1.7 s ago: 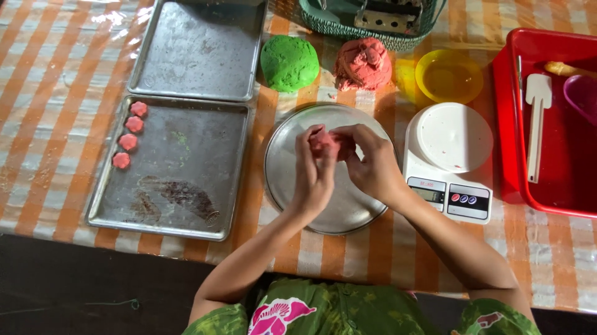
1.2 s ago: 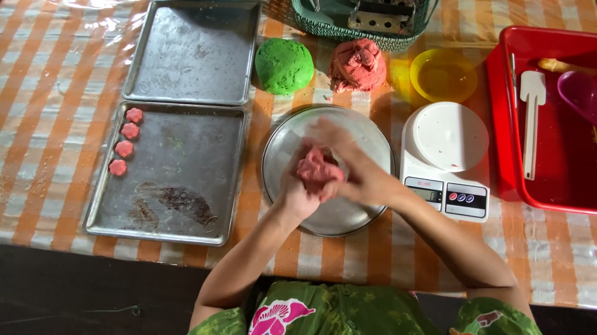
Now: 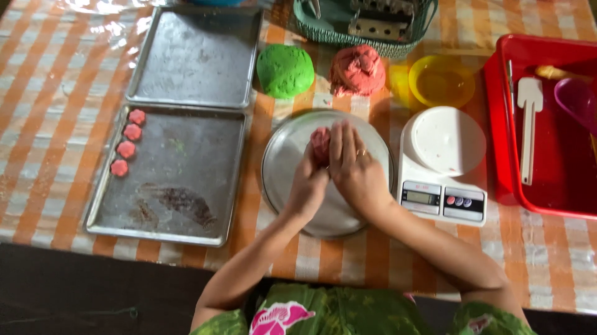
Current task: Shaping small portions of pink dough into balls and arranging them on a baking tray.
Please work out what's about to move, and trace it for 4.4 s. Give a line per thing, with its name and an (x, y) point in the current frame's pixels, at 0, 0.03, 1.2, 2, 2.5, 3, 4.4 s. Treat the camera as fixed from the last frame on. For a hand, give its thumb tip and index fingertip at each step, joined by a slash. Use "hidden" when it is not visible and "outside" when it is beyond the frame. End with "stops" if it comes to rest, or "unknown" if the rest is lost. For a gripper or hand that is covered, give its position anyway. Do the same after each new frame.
small portion of pink dough: (322, 145) (323, 141) (317, 136) (328, 175) (343, 170) (340, 155) (296, 196)
left hand: (326, 167)/(333, 145) (328, 170)/(336, 148) (307, 137)/(309, 129) (329, 156)/(318, 152) (370, 186)/(349, 138) (323, 147)/(324, 122) (273, 122)/(289, 115)
right hand: (341, 146)/(336, 125) (343, 143)/(338, 122) (333, 148)/(328, 115) (339, 137)/(320, 140) (359, 127)/(339, 151) (340, 175)/(333, 136) (301, 202)/(297, 204)

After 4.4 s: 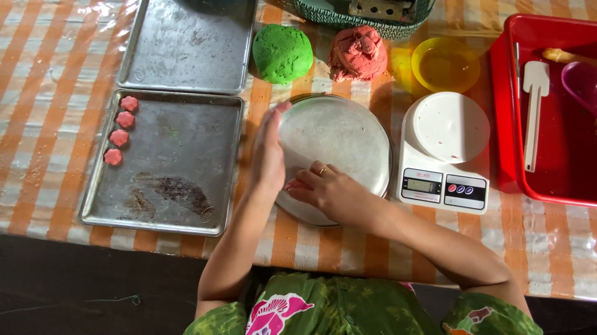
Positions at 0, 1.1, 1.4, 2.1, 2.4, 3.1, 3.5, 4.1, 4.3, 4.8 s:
small portion of pink dough: (296, 186) (332, 160) (351, 187) (316, 161) (326, 165) (326, 135) (341, 130) (324, 152) (339, 158) (319, 180)
left hand: (272, 110)/(289, 103) (343, 154)/(342, 130) (378, 216)/(361, 135) (309, 144)/(305, 105) (320, 149)/(334, 117) (323, 142)/(326, 119) (343, 163)/(326, 114) (333, 152)/(339, 142) (349, 163)/(341, 152) (288, 151)/(309, 133)
right hand: (300, 192)/(297, 194) (332, 145)/(335, 174) (352, 125)/(334, 117) (307, 184)/(305, 145) (316, 152)/(309, 148) (319, 139)/(311, 108) (340, 129)/(325, 101) (337, 138)/(321, 134) (356, 129)/(342, 143) (326, 156)/(317, 171)

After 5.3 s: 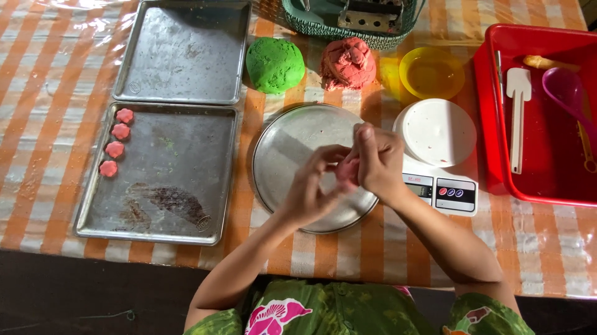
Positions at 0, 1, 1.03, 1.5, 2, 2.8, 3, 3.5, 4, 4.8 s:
small portion of pink dough: (349, 170) (335, 159) (331, 153) (325, 145) (313, 145) (324, 146) (324, 147) (318, 148) (307, 150) (317, 168)
left hand: (351, 188)/(347, 149) (332, 159)/(337, 145) (326, 155)/(330, 140) (332, 160)/(311, 132) (303, 143)/(308, 126) (331, 172)/(322, 123) (332, 162)/(321, 125) (315, 153)/(318, 136) (313, 147)/(309, 119) (306, 175)/(298, 119)
right hand: (363, 126)/(347, 171) (355, 151)/(344, 146) (349, 151)/(336, 137) (345, 127)/(333, 119) (306, 154)/(310, 133) (329, 148)/(314, 120) (326, 152)/(307, 123) (314, 165)/(307, 120) (314, 154)/(308, 149) (314, 157)/(303, 127)

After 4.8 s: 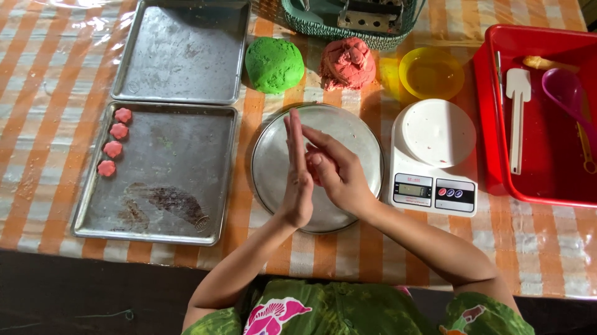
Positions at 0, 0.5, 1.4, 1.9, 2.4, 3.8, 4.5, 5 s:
small portion of pink dough: (316, 166) (354, 138) (341, 146) (331, 150) (335, 141) (319, 165) (313, 190) (328, 169)
left hand: (306, 173)/(297, 115) (324, 168)/(330, 162) (337, 152)/(340, 151) (330, 152)/(326, 138) (341, 164)/(323, 119) (321, 155)/(332, 155) (282, 162)/(303, 131) (326, 151)/(335, 146)
right hand: (314, 154)/(302, 124) (354, 102)/(345, 130) (337, 125)/(319, 121) (326, 149)/(313, 112) (328, 136)/(311, 121) (323, 147)/(311, 108) (300, 168)/(304, 175) (350, 111)/(336, 110)

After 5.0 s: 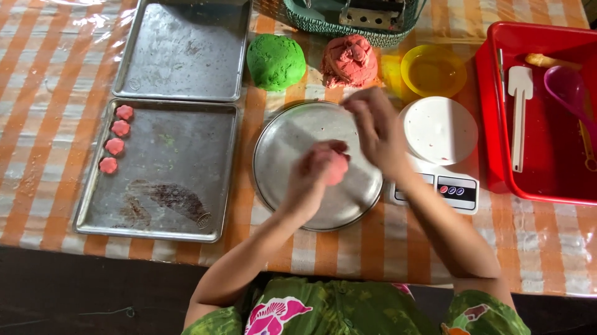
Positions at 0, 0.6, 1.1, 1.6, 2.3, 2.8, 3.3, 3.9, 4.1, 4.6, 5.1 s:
small portion of pink dough: (331, 167) (294, 145) (292, 145) (308, 143) (316, 160) (314, 166) (319, 177) (303, 185) (294, 189) (339, 160) (331, 173)
left hand: (330, 150)/(338, 144) (278, 126)/(286, 127) (278, 126)/(284, 128) (294, 131)/(306, 120) (341, 165)/(331, 127) (303, 140)/(315, 118) (313, 162)/(317, 114) (266, 143)/(272, 114) (256, 140)/(273, 121) (357, 172)/(337, 133) (349, 178)/(339, 142)
right hand: (354, 110)/(340, 109) (358, 134)/(363, 132) (327, 131)/(331, 127) (323, 119)/(323, 120) (322, 160)/(323, 163) (325, 147)/(309, 116) (315, 164)/(306, 157) (302, 173)/(287, 171) (291, 189)/(281, 176) (348, 125)/(335, 118) (336, 134)/(305, 132)

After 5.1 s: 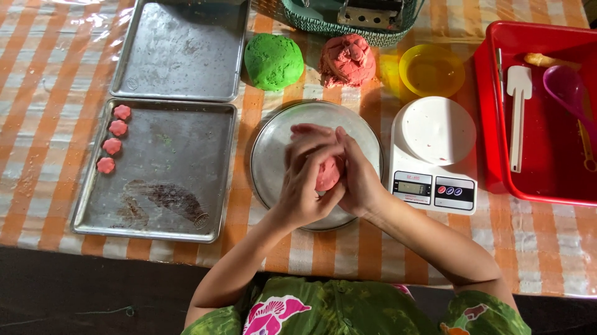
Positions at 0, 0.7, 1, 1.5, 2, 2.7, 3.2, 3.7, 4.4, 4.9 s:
small portion of pink dough: (327, 173) (312, 145) (315, 151) (307, 171) (312, 177) (298, 185) (327, 186) (326, 203) (335, 188) (314, 173)
left hand: (345, 178)/(335, 142) (315, 156)/(307, 125) (312, 162)/(311, 131) (290, 142)/(300, 159) (304, 156)/(327, 157) (281, 140)/(310, 154) (307, 167)/(325, 150) (313, 220)/(326, 180) (357, 191)/(343, 181) (300, 147)/(310, 134)
right hand: (332, 134)/(301, 132) (327, 144)/(328, 114) (334, 150)/(325, 139) (322, 169)/(310, 131) (308, 159)/(327, 84) (293, 193)/(288, 172) (331, 137)/(336, 175) (322, 147)/(328, 196) (327, 132)/(317, 119) (316, 144)/(301, 120)

